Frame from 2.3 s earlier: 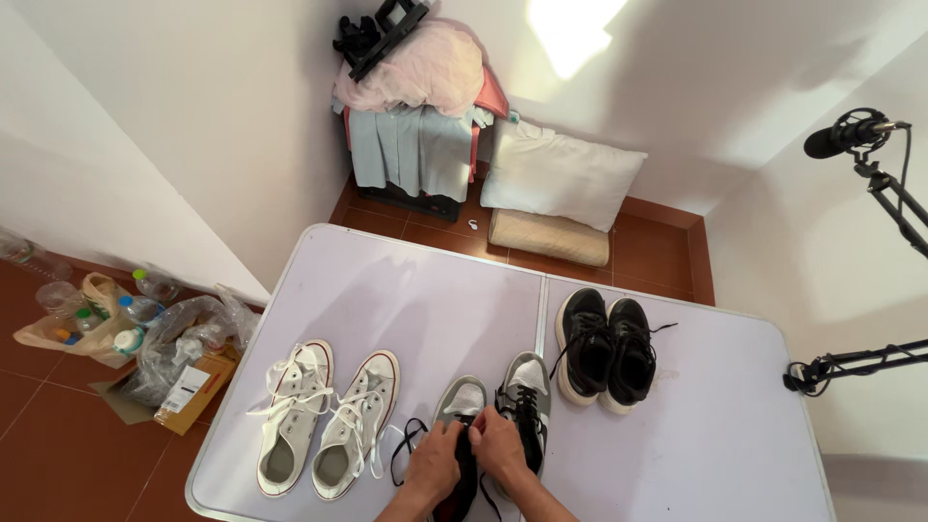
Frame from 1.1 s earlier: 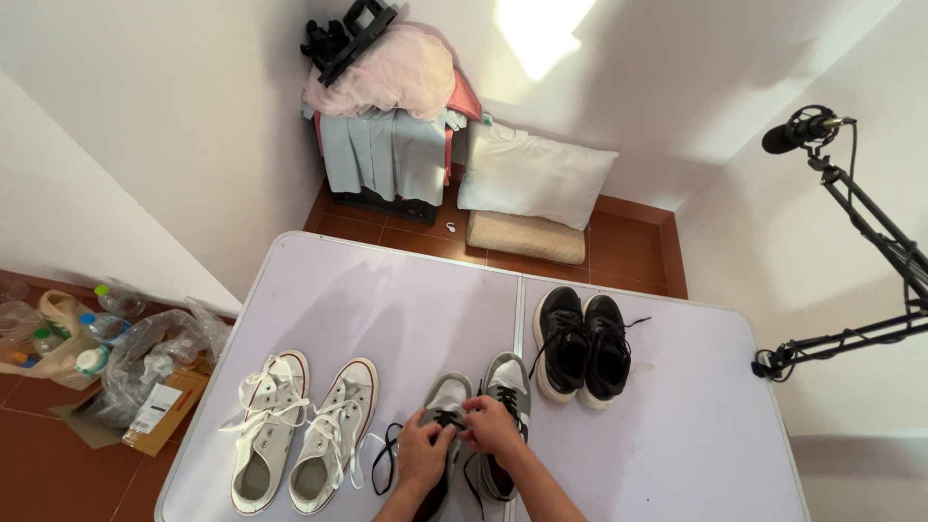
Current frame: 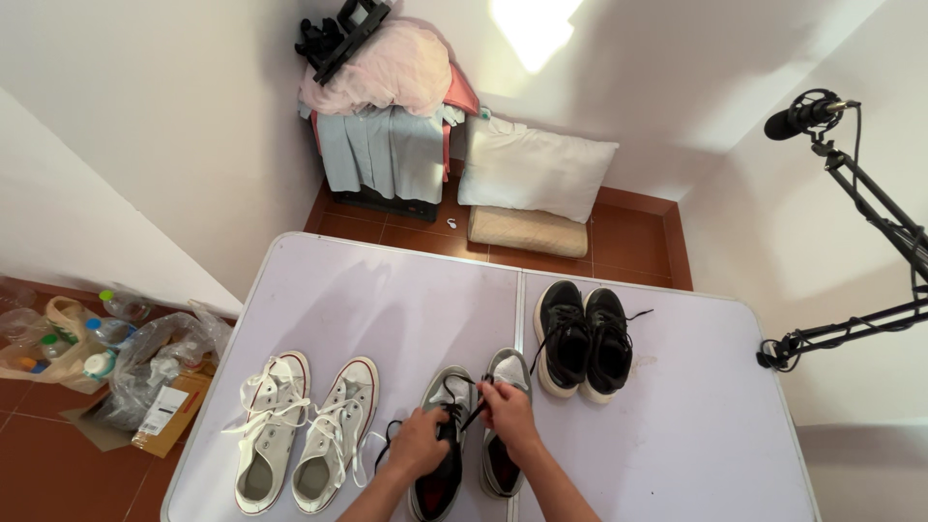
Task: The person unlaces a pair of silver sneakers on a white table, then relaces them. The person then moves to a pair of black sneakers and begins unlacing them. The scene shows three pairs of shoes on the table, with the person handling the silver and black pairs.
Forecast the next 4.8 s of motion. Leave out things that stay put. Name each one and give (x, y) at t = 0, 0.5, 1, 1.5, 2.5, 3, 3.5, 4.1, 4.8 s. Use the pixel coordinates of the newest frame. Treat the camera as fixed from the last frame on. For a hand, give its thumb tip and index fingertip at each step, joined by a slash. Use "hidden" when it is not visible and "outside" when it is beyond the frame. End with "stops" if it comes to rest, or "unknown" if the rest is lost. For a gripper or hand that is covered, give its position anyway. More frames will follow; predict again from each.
black shoelace: (458, 406) (463, 403) (451, 418) (452, 419) (448, 421) (444, 411) (427, 406) (416, 405) (436, 419)
left hand: (441, 437)/(444, 413) (441, 439)/(431, 427) (443, 424)/(441, 407) (442, 429)/(441, 420) (446, 423)/(444, 406) (431, 399)/(429, 395) (403, 370)/(392, 373) (353, 353)/(349, 357) (443, 451)/(440, 415)
right hand: (485, 384)/(475, 389) (485, 376)/(488, 370) (457, 445)/(464, 417) (466, 444)/(469, 425) (457, 452)/(461, 432) (464, 447)/(469, 432) (466, 447)/(472, 438) (465, 445)/(470, 434) (455, 424)/(464, 421)

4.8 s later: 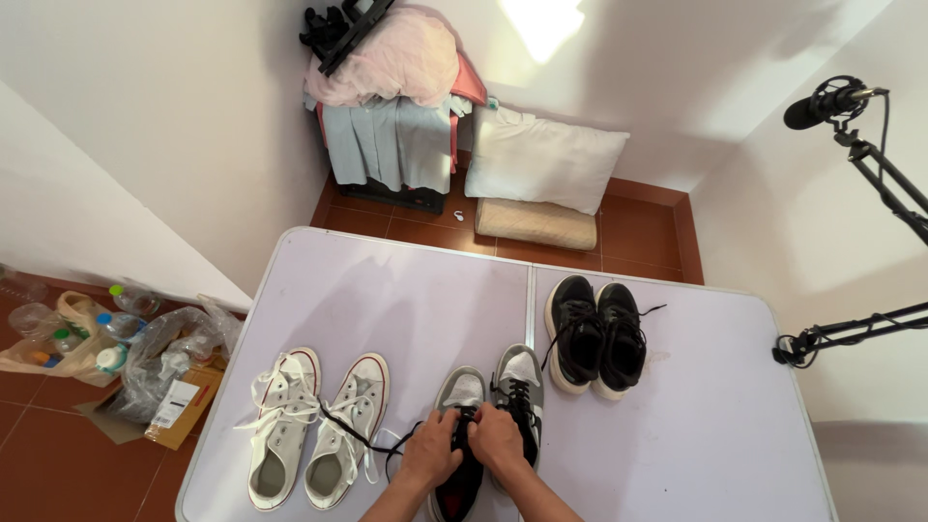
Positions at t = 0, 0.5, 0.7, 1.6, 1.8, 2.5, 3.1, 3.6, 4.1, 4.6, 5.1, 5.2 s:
black shoelace: (452, 418) (454, 419) (458, 420) (455, 412) (461, 406) (471, 396) (467, 397) (462, 390) (466, 403) (487, 449) (489, 430) (484, 430)
left hand: (460, 451)/(457, 414) (450, 446)/(451, 411) (451, 447)/(449, 417) (470, 439)/(460, 420) (471, 421)/(463, 415) (477, 411)/(473, 406) (471, 422)/(456, 394) (455, 447)/(444, 420) (476, 466)/(481, 457) (455, 414)/(462, 405) (466, 430)/(463, 419) (462, 431)/(456, 417)
right hand: (472, 423)/(480, 419) (467, 409)/(467, 407) (476, 403)/(479, 401) (470, 406)/(467, 399) (482, 408)/(475, 400) (485, 377)/(480, 382) (491, 393)/(484, 399) (481, 374)/(476, 377) (487, 396)/(483, 408) (599, 502)/(590, 505) (539, 451)/(530, 457) (519, 466)/(511, 471)

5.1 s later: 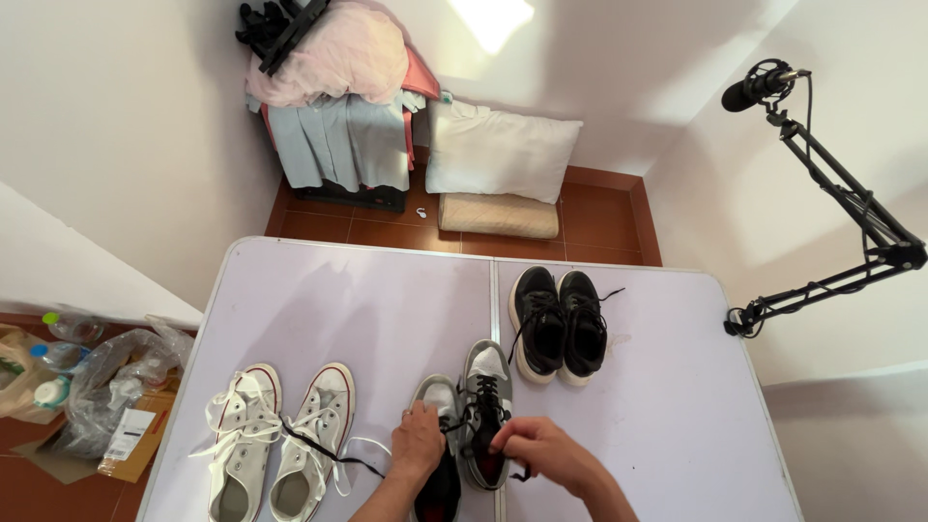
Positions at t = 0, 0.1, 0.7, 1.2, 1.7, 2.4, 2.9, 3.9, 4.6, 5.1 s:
black shoelace: (455, 431) (450, 431) (424, 416) (422, 415) (429, 402) (432, 408) (415, 405) (421, 423) (442, 421) (439, 407)
left hand: (435, 431)/(432, 420) (431, 432)/(425, 419) (420, 406)/(418, 403) (413, 396)/(412, 382) (423, 401)/(422, 403) (431, 413)/(428, 411) (404, 388)/(398, 398) (434, 443)/(437, 432) (442, 420)/(438, 427) (449, 432)/(440, 416)
right hand: (506, 446)/(497, 453) (487, 463)/(480, 468) (428, 450)/(431, 420) (420, 430)/(430, 424) (446, 403)/(440, 404) (448, 374)/(439, 384) (439, 421)/(445, 409) (443, 414)/(447, 407) (455, 425)/(453, 416) (447, 387)/(442, 395)

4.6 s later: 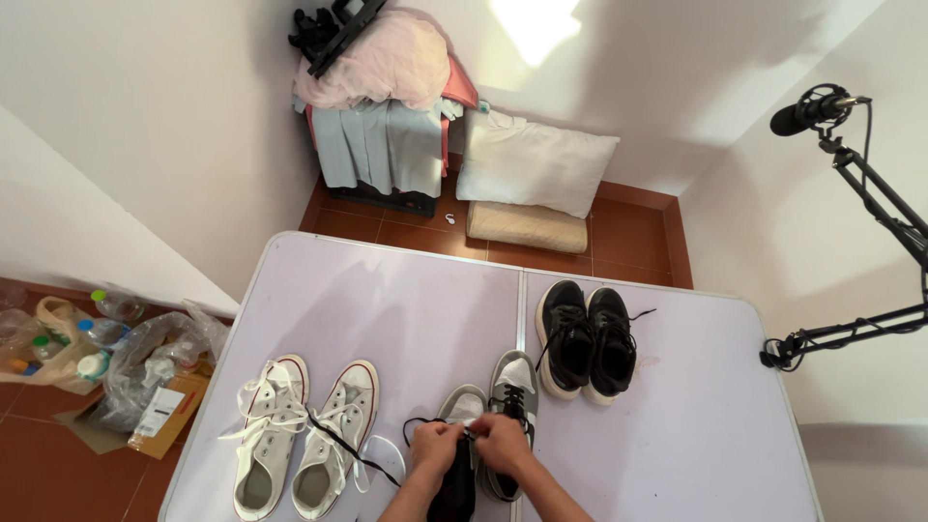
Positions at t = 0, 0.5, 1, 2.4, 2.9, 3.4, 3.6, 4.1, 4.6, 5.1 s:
silver and white sneaker: (457, 455) (457, 454) (456, 448) (437, 466) stops
black shoelace: (461, 431) (460, 416) (465, 409) (411, 432) (425, 411) (433, 410) (432, 412) (463, 425) (450, 440) (443, 423)
left hand: (462, 429)/(456, 436) (468, 442)/(460, 425) (465, 399)/(466, 412) (360, 374)/(372, 379) (435, 465)/(424, 433) (410, 439)/(403, 445) (397, 434)/(399, 425) (387, 432)/(393, 425) (418, 439)/(414, 438) (438, 399)/(434, 387)
right hand: (475, 436)/(473, 426) (470, 397)/(464, 404) (473, 426)/(473, 416) (462, 457)/(456, 434) (461, 405)/(461, 412) (494, 394)/(493, 392) (488, 396)/(488, 393) (632, 351)/(636, 345) (483, 396)/(481, 390) (456, 476)/(465, 438)

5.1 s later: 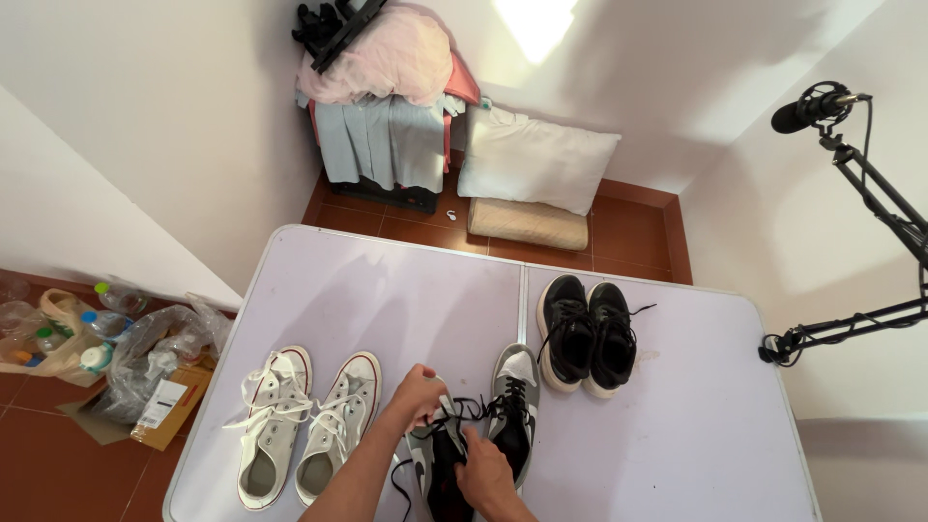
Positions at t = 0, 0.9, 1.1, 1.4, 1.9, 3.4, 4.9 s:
silver and white sneaker: (441, 457) (445, 449) (444, 448) (447, 448) (443, 451) (457, 436) (435, 450)
black shoelace: (445, 413) (437, 398) (428, 388) (453, 390) (468, 394) (452, 389) (463, 382)
left hand: (440, 390)/(437, 378) (421, 349)/(436, 340) (398, 351)/(403, 344) (456, 414)/(453, 406) (471, 336)/(474, 357) (440, 391)/(435, 390) (481, 314)/(492, 304)
right hand: (458, 466)/(467, 429) (458, 410)/(465, 389) (450, 405)/(455, 409) (474, 370)/(475, 357) (468, 400)/(468, 400) (469, 437)/(466, 426) (475, 419)/(475, 430)

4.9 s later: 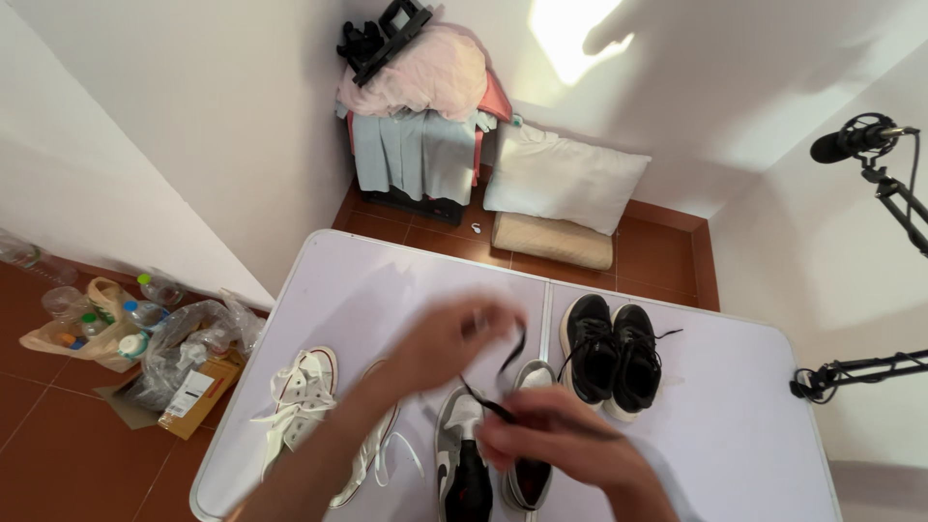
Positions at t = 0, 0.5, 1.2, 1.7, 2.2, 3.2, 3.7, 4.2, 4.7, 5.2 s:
silver and white sneaker: (463, 457) (461, 447) (432, 379) (415, 402) (415, 425) stops
silver and white sneaker: (531, 434) (531, 434) (531, 434) (524, 433) (510, 462) (513, 457) (523, 467) (515, 462) (504, 478) (507, 475)
black shoelace: (493, 391) (465, 431) (431, 356) (421, 381) (419, 400) stops
black shoelace: (533, 411) (533, 411) (533, 411) (520, 415) (510, 447) (514, 446) (524, 453) (512, 445) (509, 458) (505, 458)
left hand: (515, 326)/(526, 317) (466, 465)/(458, 462) (466, 436)/(445, 400) (428, 466)/(421, 443) (501, 459)/(488, 459) (500, 434)/(497, 432) (503, 450)/(500, 434) (501, 478)/(495, 460) (502, 468)/(497, 454) (476, 447)/(473, 447)
right hand: (503, 429)/(502, 440) (506, 471)/(511, 448) (471, 429)/(469, 414) (538, 464)/(543, 441) (527, 488)/(531, 461) (519, 478)/(518, 468) (555, 432)/(548, 431) (541, 478)/(540, 465) (521, 507)/(525, 490) (516, 507)/(523, 490)

